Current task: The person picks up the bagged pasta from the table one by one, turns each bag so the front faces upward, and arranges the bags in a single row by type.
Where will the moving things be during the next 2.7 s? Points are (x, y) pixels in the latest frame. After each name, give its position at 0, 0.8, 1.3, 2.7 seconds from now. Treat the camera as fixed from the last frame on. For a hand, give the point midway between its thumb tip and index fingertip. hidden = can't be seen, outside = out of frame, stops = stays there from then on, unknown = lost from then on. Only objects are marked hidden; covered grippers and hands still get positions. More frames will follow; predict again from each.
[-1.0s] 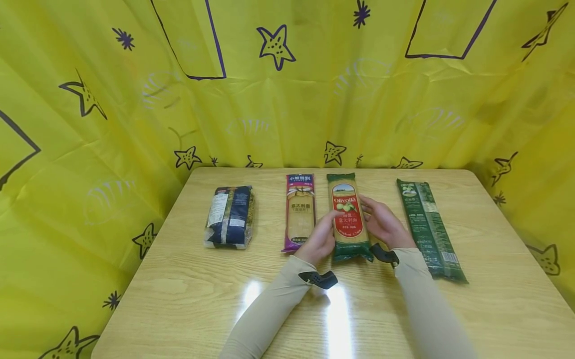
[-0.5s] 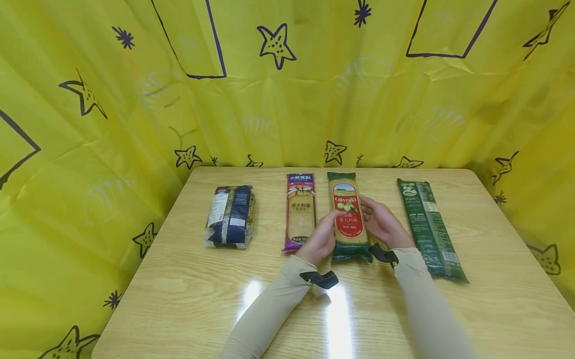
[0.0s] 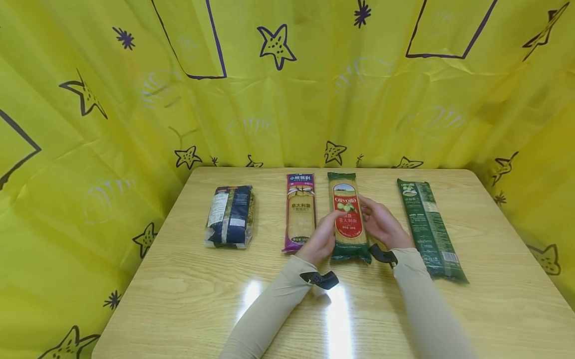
left hand: (352, 212) (353, 212) (352, 211) (342, 203)
right hand: (360, 197) (358, 197) (359, 196) (374, 186)

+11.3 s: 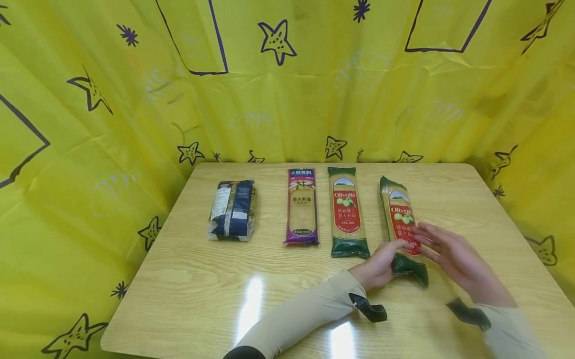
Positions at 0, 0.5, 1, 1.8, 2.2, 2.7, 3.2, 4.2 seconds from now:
green Olivoila spaghetti bag: (402, 225) (402, 226) (402, 226) (404, 227) (404, 226) (405, 219) (403, 214) (402, 211)
left hand: (422, 243) (419, 241) (417, 238) (415, 242) (407, 238) (409, 231) (413, 225) (410, 221)

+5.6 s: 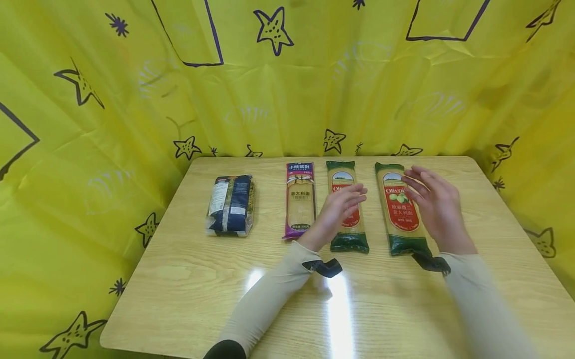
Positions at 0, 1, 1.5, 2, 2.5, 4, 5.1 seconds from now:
blue Agnesi short pasta bag: (231, 205) (231, 205) (231, 205) (231, 205) (231, 205) (242, 202) (249, 200)
left hand: (366, 190) (267, 152) (219, 157) (203, 170) (208, 185) (231, 187) (235, 186)
right hand: (422, 171) (342, 146) (310, 152) (290, 167) (275, 184) (267, 198) (274, 197)

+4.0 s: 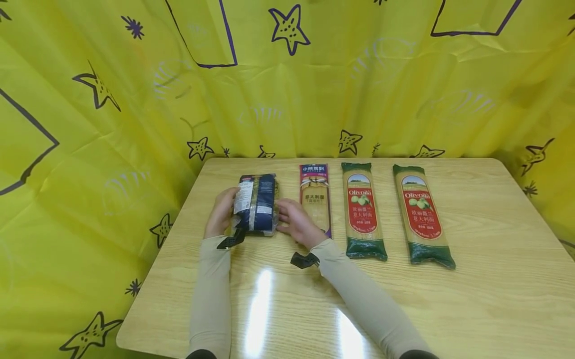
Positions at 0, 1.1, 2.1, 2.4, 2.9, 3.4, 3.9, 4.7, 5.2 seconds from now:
blue Agnesi short pasta bag: (255, 204) (262, 203) (265, 200) (266, 199) (268, 197) (269, 195) (265, 195) (254, 195) (250, 196)
left hand: (244, 188) (248, 188) (255, 189) (257, 188) (260, 187) (262, 189) (260, 188) (248, 180) (245, 185)
right hand: (280, 201) (288, 200) (285, 193) (286, 192) (283, 190) (281, 188) (273, 191) (261, 199) (265, 200)

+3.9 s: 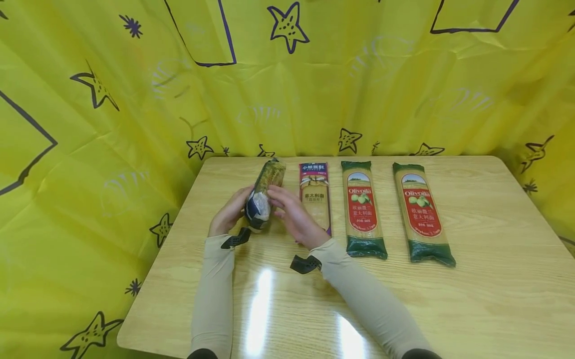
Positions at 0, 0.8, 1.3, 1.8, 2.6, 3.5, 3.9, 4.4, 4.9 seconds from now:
blue Agnesi short pasta bag: (264, 194) (253, 195) (249, 195) (246, 195) (239, 197) (250, 194) (253, 195) (258, 194) hidden
left hand: (259, 188) (247, 179) (245, 184) (239, 186) (226, 194) (239, 192) (242, 190) unknown
right hand: (272, 190) (261, 198) (264, 199) (266, 202) (270, 206) (273, 200) stops

